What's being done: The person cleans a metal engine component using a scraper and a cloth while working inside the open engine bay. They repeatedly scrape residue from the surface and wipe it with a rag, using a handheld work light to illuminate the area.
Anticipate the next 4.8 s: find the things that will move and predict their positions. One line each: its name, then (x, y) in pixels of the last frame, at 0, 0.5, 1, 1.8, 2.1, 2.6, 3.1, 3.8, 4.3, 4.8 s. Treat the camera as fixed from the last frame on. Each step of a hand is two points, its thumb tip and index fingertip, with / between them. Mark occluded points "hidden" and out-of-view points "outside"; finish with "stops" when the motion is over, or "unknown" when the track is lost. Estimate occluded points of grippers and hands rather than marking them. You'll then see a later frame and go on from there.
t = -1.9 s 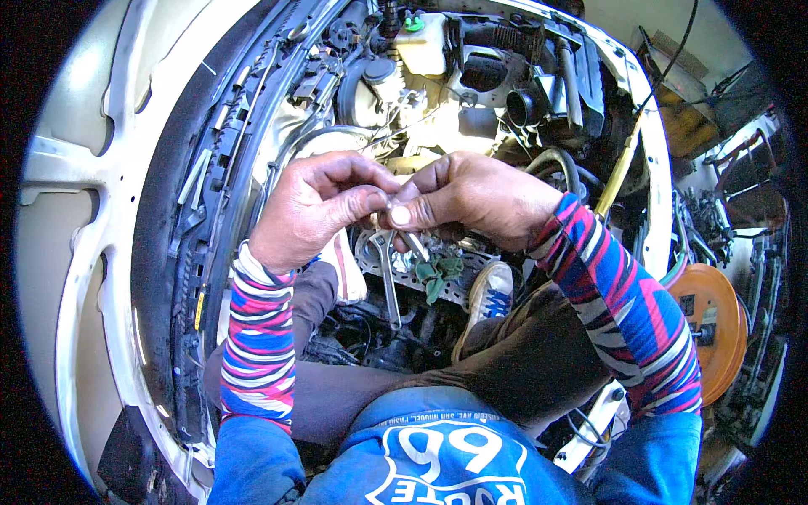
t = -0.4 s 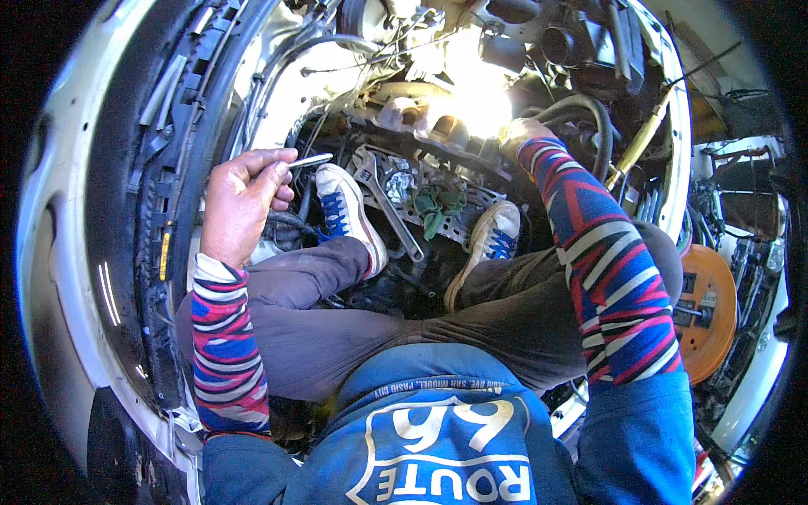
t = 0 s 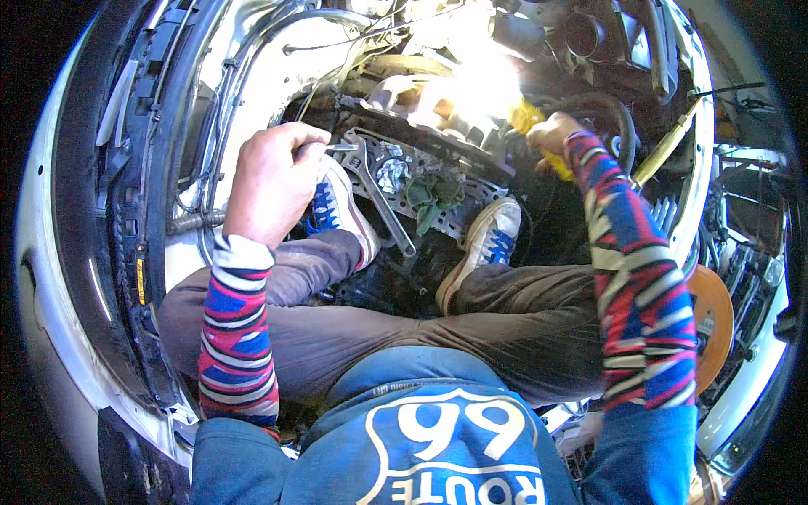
yellow-handled work light: (515, 111) (473, 145) (464, 152) (460, 138) (459, 125) (454, 118) (458, 133) (459, 134) (482, 114) (481, 81)
adjustable wrench: (381, 202) (381, 202) (381, 202) (381, 202) (381, 202) (381, 202) (381, 202) (381, 202) (371, 175) (361, 185)
small metal rod tool: (336, 148) hidden hidden hidden hidden hidden hidden (407, 166) hidden hidden
left hand: (318, 144)/(324, 137) (328, 189)/(327, 186) (395, 182)/(385, 190) (410, 184)/(403, 185) (408, 173)/(399, 168) (407, 163)/(399, 151) (415, 164)/(400, 163) (414, 173)/(401, 159) (397, 204)/(383, 200) (414, 198)/(407, 199)
right hand: (529, 137)/(532, 135) (517, 162)/(515, 130) (503, 177)/(500, 138) (487, 164)/(492, 151) (496, 150)/(504, 133) (488, 142)/(494, 139) (486, 165)/(491, 158) (493, 166)/(499, 161) (509, 163)/(516, 150) (536, 125)/(530, 88)

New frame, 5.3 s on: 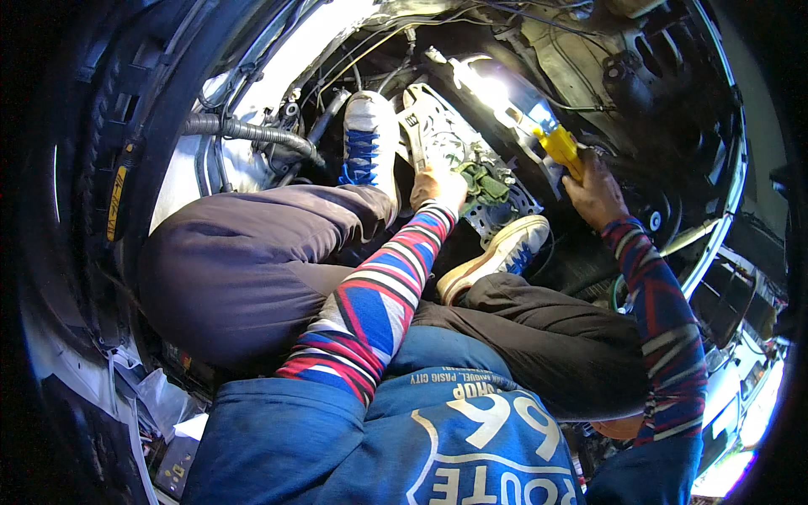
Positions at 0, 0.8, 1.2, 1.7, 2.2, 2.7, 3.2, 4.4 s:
adjustable wrench: (417, 145) (418, 174) stops
left hand: (447, 173)/(444, 174) (474, 87)/(452, 45) (423, 75)/(413, 36) (420, 80)/(416, 30) (424, 73)/(414, 28) (427, 87)/(414, 42) (426, 100)/(413, 57) (367, 81)/(372, 33)
right hand: (566, 177)/(580, 152) (548, 172)/(576, 155) (663, 456)/(694, 416) unknown

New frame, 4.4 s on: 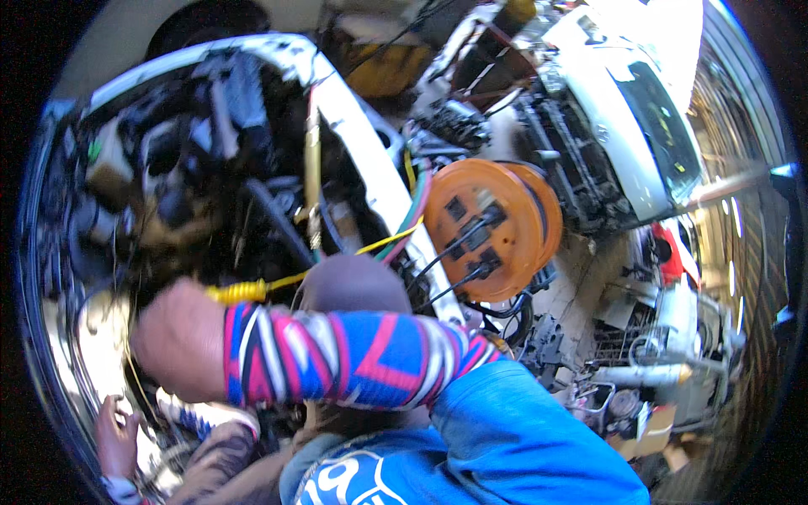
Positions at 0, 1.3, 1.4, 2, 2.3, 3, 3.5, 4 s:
yellow-handled work light: (212, 295) (212, 295) (212, 295) (212, 295) (212, 295) (212, 295) (212, 295) (190, 310)
left hand: (131, 417)/(113, 399) (141, 420)/(119, 400) (141, 421)/(119, 400) (143, 415)/(122, 393) (142, 422)/(124, 405) (143, 413)/(118, 394) (163, 392)/(158, 388) (214, 365)/(214, 373)
right hand: (179, 368)/(176, 352) (201, 403)/(199, 396) (203, 402)/(200, 396) (200, 394)/(200, 390) (203, 395)/(201, 388) (200, 364)/(180, 349) (175, 328)/(160, 292) (195, 340)/(199, 331)

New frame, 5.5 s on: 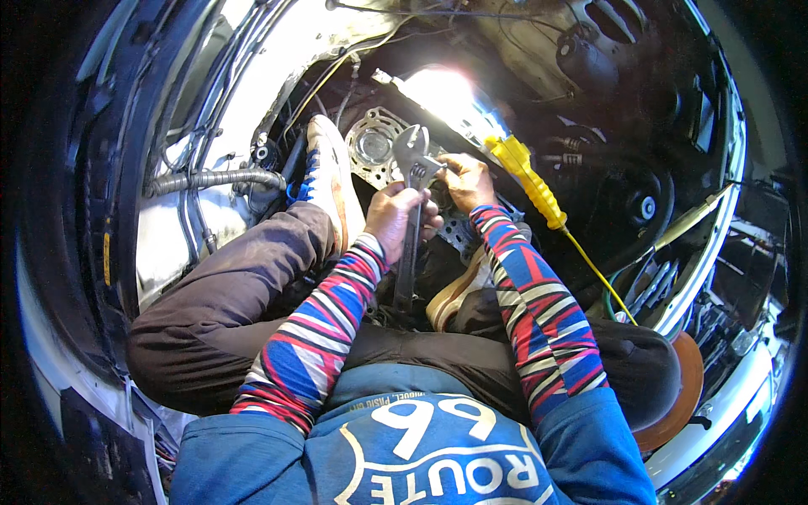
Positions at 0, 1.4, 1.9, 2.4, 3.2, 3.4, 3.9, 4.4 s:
adjustable wrench: (412, 208) (92, 112) (130, 108) (129, 96) (159, 88) (148, 83) (174, 71) (69, 242)
left hand: (418, 189)/(426, 190) (154, 115)/(162, 126) (124, 131)/(111, 111) (113, 129)/(104, 94) (138, 104)/(125, 71) (141, 104)/(128, 72) (168, 80)/(159, 58) (191, 76)/(175, 52)
right hand: (440, 170)/(438, 160) (567, 409)/(582, 381) (502, 440)/(512, 440) (504, 444)/(510, 443) (502, 437)/(511, 436) (512, 446)/(522, 441) (471, 332)/(515, 289) (375, 290)/(429, 244)

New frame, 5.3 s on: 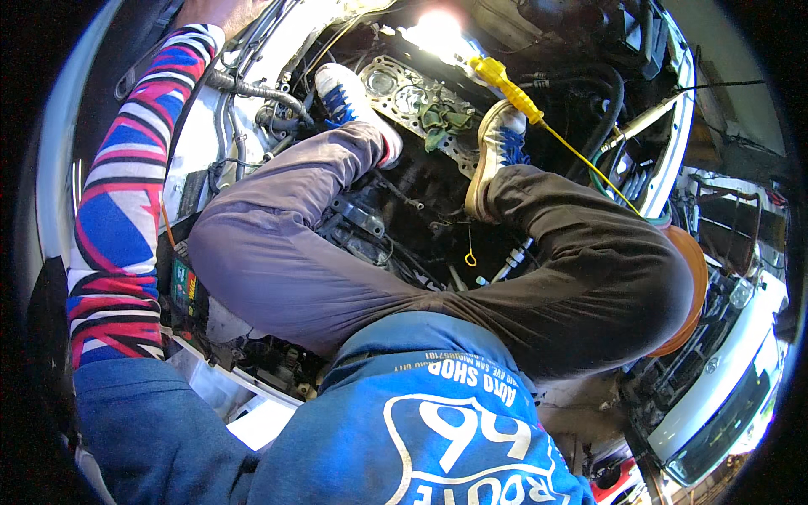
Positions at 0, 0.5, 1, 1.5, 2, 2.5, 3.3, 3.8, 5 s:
yellow-handled work light: (481, 66) (481, 66) (481, 66) (481, 66) (481, 66) (481, 66) (481, 71) (467, 35) (479, 47)
adjustable wrench: (130, 81) (168, 47) (210, 17) outside (248, 4) outside (397, 125) (384, 133) (412, 135)
left hand: outside outside outside outside (236, 8)/outside (255, 4)/outside (391, 135)/(407, 159) (389, 139)/(390, 158) (417, 135)/(417, 149)
right hand: (520, 319)/(531, 301) (528, 340)/(531, 328) (525, 339)/(527, 330) (531, 347)/(531, 343) (517, 319)/(516, 318) (552, 368)/(549, 365) (483, 86)/(496, 72) (479, 47)/(470, 22) (442, 97)/(438, 94)

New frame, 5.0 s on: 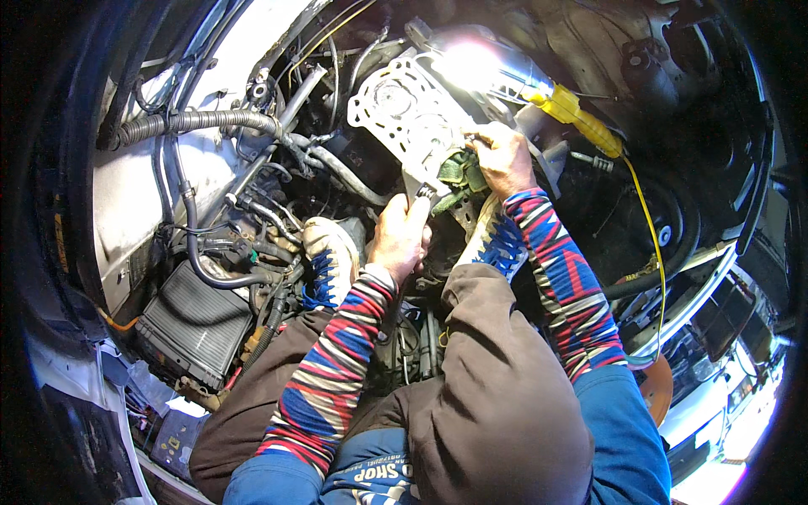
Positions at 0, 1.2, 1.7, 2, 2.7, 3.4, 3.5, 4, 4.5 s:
adjustable wrench: (419, 196) (450, 157) (457, 147) (442, 155) (423, 136) (440, 135) (441, 137) (461, 166) (460, 171)
left hand: (425, 199)/(421, 215) (462, 168)/(451, 174) (460, 163)/(452, 144) (455, 167)/(449, 154) (440, 148)/(444, 129) (445, 146)/(445, 137) (440, 150)/(441, 136) (478, 180)/(470, 190) (478, 174)/(473, 181)
right hand: (472, 140)/(468, 132) (476, 143)/(463, 135) (471, 131)/(466, 120) (435, 132)/(420, 115) (439, 119)/(442, 117) (485, 131)/(473, 131) (487, 132)/(469, 132) (469, 146)/(458, 138) (472, 148)/(457, 137)

